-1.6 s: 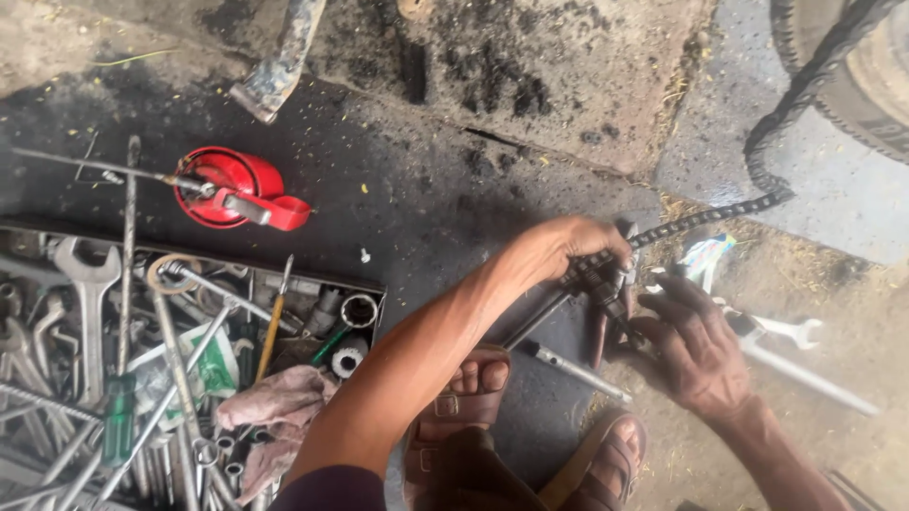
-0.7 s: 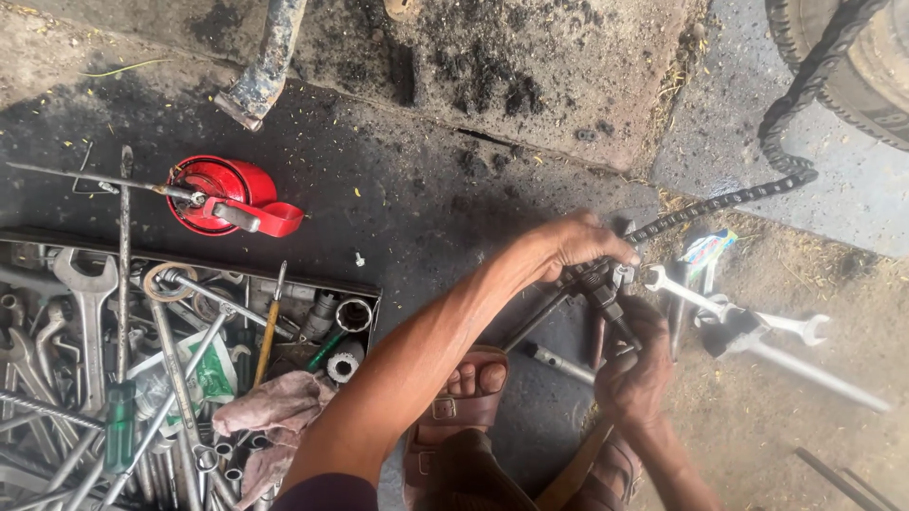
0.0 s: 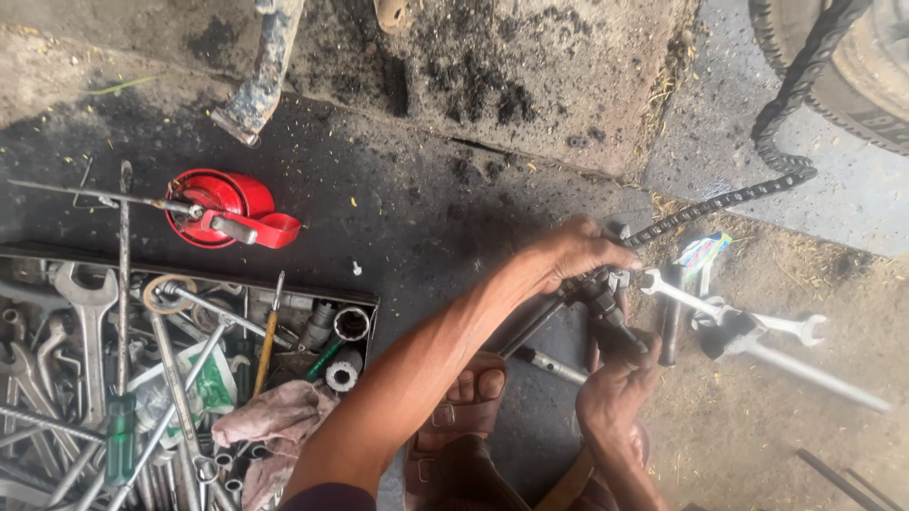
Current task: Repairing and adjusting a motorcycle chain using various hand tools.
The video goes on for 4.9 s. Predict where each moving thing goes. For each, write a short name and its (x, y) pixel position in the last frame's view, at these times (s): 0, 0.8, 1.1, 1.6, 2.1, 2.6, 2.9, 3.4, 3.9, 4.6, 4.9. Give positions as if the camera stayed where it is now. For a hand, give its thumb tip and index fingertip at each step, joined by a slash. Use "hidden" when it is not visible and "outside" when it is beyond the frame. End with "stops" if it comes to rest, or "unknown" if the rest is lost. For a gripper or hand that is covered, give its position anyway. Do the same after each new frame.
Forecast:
motorcycle drive chain: (774, 185) (799, 246) (805, 253) (827, 236) (822, 224) (823, 220) (822, 207) (835, 214) outside stops
left hand: (637, 268)/(633, 259) (645, 280)/(616, 296) (644, 277)/(619, 296) (641, 259)/(625, 293) (624, 248)/(627, 281) (624, 204)/(616, 223) (633, 280)/(602, 277) (625, 251)/(579, 271) (585, 369)/(570, 359) (608, 391)/(604, 382) (603, 367)/(607, 352)
right hand: (646, 348)/(617, 331) (627, 376)/(599, 351) (633, 375)/(594, 348) (658, 354)/(589, 348) (668, 354)/(600, 353) (652, 343)/(598, 335) (659, 335)/(619, 326) (647, 332)/(641, 322) (642, 331)/(635, 322) (667, 344)/(646, 321) (664, 329)/(649, 319)

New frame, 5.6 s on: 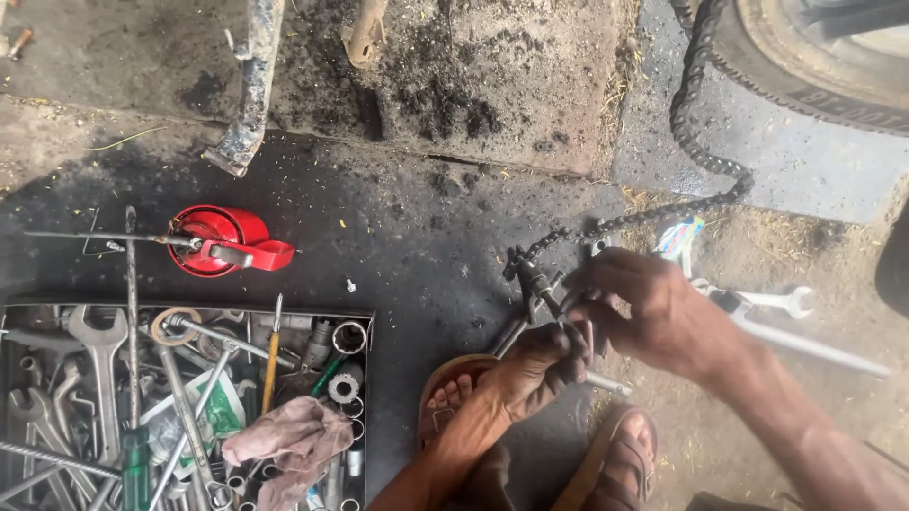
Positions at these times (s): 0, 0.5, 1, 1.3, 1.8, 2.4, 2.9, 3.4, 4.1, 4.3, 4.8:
motorcycle drive chain: (717, 200) (717, 200) (717, 200) (717, 200) (717, 200) (692, 176) (708, 164) (708, 162) (696, 170) (688, 196) (653, 219)
chain breaker tool with bent handle: (537, 281) (508, 287) (516, 279) (524, 273) (515, 276) (575, 290) (591, 293) (578, 283) (564, 263) (535, 270) (518, 267)
left hand: (564, 337)/(574, 344) (563, 353)/(538, 298) (571, 339)/(535, 287) (564, 336)/(531, 273) (546, 320)/(525, 279) (570, 292)/(574, 273) (600, 273)/(583, 274) (575, 267)/(564, 266) (568, 245)/(554, 245) (503, 219)/(524, 229) (527, 290)/(538, 267)
right hand: (590, 287)/(573, 289) (562, 265)/(551, 264) (614, 212)/(554, 203) (634, 165)/(543, 183) (546, 285)/(554, 268) (595, 297)/(621, 292) (595, 325)/(645, 315) (596, 301)/(616, 299) (548, 293)/(581, 291) (553, 300)/(576, 293) (565, 288)/(568, 240)

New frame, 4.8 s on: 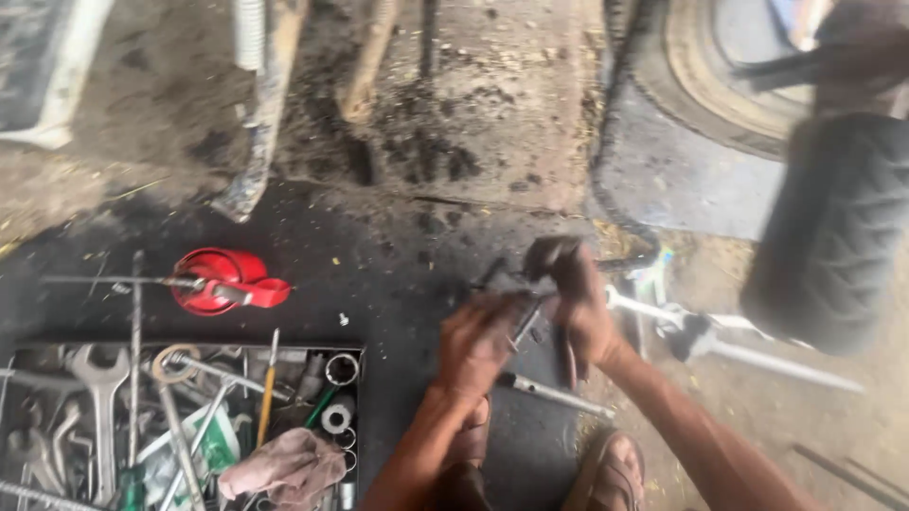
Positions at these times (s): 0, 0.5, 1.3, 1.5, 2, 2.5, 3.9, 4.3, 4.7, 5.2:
chain breaker tool with bent handle: (511, 295) (502, 294) (497, 296) (496, 304) (498, 322) (501, 325) (514, 322) (493, 318) (489, 319) (472, 302)
steel tubular socket spanner: (561, 396) (561, 387) (556, 298) (559, 316) (572, 331) (599, 352) (621, 435) (544, 353) (533, 349) (541, 349)
left hand: (520, 316)/(529, 295) (501, 313)/(511, 289) (508, 297)/(493, 261) (502, 283)/(495, 266) (502, 292)/(502, 266) (506, 301)/(505, 272) (509, 302)/(508, 283) (510, 301)/(498, 281) (494, 327)/(485, 275) (481, 272)/(472, 262)
right hand: (556, 314)/(557, 269) (582, 387)/(581, 373) (572, 315)/(566, 317) (574, 329)/(584, 325) (568, 343)/(555, 337) (590, 367)/(586, 361) (576, 468)/(589, 459) (541, 374)/(551, 374) (535, 361)/(559, 385) unknown

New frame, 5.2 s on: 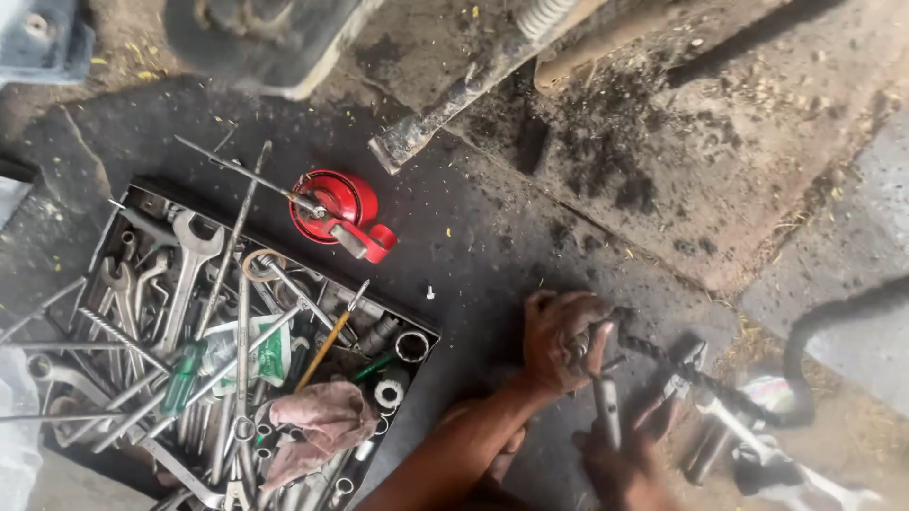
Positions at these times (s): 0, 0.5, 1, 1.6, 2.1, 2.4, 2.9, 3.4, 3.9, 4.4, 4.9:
chain breaker tool with bent handle: (585, 345) (595, 351) (592, 356) (571, 341) (577, 348) (589, 332) (601, 338) (584, 385) (591, 383) (588, 379) (583, 368)
steel tubular socket spanner: (627, 423) (627, 421) (620, 424) (591, 429) (583, 427) (564, 416) (602, 421) (587, 499) stops
left hand: (611, 320)/(606, 305) (616, 328)/(612, 317) (612, 333)/(607, 323) (607, 329)/(598, 317) (608, 331)/(595, 320) (617, 332)/(607, 317) (622, 333)/(604, 319) (574, 415)/(570, 398) (577, 424)/(572, 415) (567, 408)/(554, 398) (566, 406)/(559, 392)

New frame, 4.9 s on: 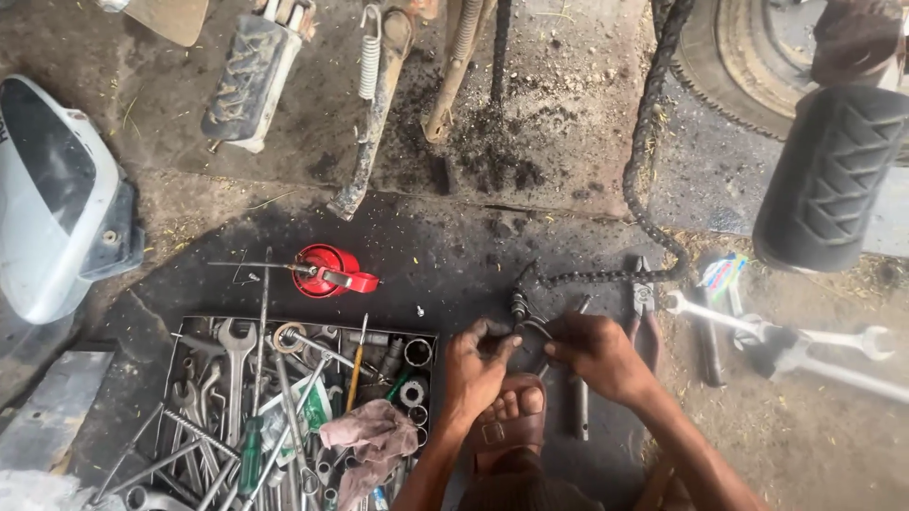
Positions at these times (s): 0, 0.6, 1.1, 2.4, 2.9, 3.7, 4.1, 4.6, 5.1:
motorcycle drive chain: (673, 258) (673, 258) (673, 258) (673, 258) (616, 210) (600, 235) (611, 249) (629, 232) (644, 203)
chain breaker tool with bent handle: (520, 308) (521, 308) (521, 306) (522, 313) (540, 277) (526, 310) (512, 327) (509, 299) (530, 280)
steel tubular socket spanner: (581, 405) (585, 374) (594, 394) (588, 322) (595, 274) (646, 324) (634, 354) (706, 394) (706, 394)
left hand: (517, 340)/(510, 334) (515, 336)/(525, 315) (516, 333)/(527, 314) (542, 335)/(489, 267) (553, 263)/(538, 264) (498, 274)/(508, 272) (511, 262)/(520, 258) (465, 300)/(493, 293) (516, 263)/(514, 281)
right hand: (550, 347)/(549, 340) (574, 387)/(593, 362) (598, 426)/(600, 385) (618, 295)/(639, 324) (690, 197)/(681, 236) (721, 294)/(707, 286) (620, 328)/(631, 302) (542, 335)/(538, 323) (576, 321)/(576, 337)

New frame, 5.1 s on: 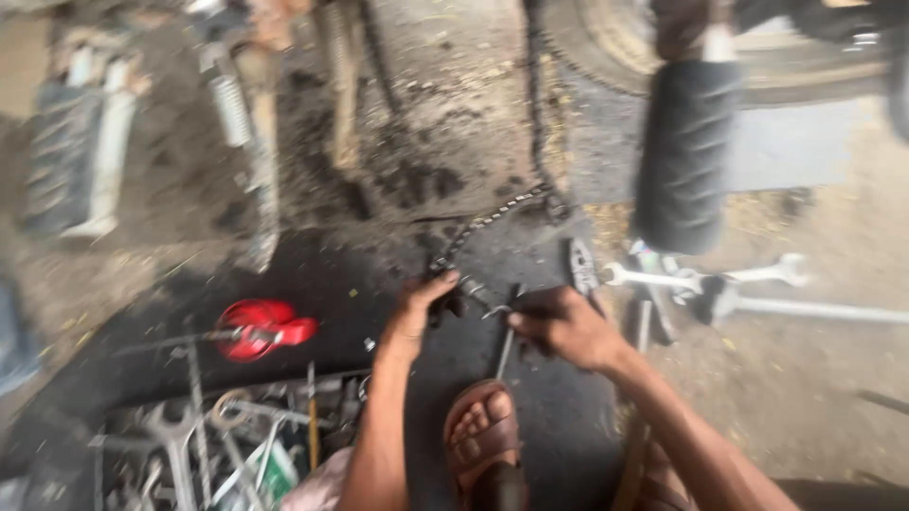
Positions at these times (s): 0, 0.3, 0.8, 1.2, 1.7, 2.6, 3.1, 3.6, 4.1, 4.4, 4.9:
motorcycle drive chain: (547, 196) (548, 197) (559, 199) (562, 204) (568, 187) (566, 237) (571, 212) (612, 223) (588, 194) (572, 190) (539, 219)
chain breaker tool with bent handle: (469, 290) (454, 289) (466, 298) (470, 301) (472, 291) (533, 333) (534, 339) (549, 336) (514, 307) (510, 302) (491, 303)
small open-end wrench: (653, 278) (656, 285) (564, 290) (506, 317) (501, 324) (547, 369) (543, 368) (580, 350) (551, 315) (544, 323) (547, 324)
left hand: (452, 276)/(456, 293) (455, 273)/(453, 278) (470, 291)/(463, 286) (476, 292)/(448, 283) (488, 288)/(456, 287) (545, 300)/(521, 311) (524, 309)/(511, 321) (542, 305)/(533, 315) (520, 267)/(485, 285) (497, 269)/(484, 279) (485, 279)/(481, 286)
right hand: (517, 320)/(522, 335) (635, 307)/(639, 287) (570, 307)/(568, 311) (498, 311)/(501, 337) (488, 329)/(486, 325) (546, 383)/(542, 382) (535, 387)/(526, 383) (581, 353)/(593, 339) (590, 334)/(592, 340) (568, 358)/(572, 348) (579, 347)/(562, 335)

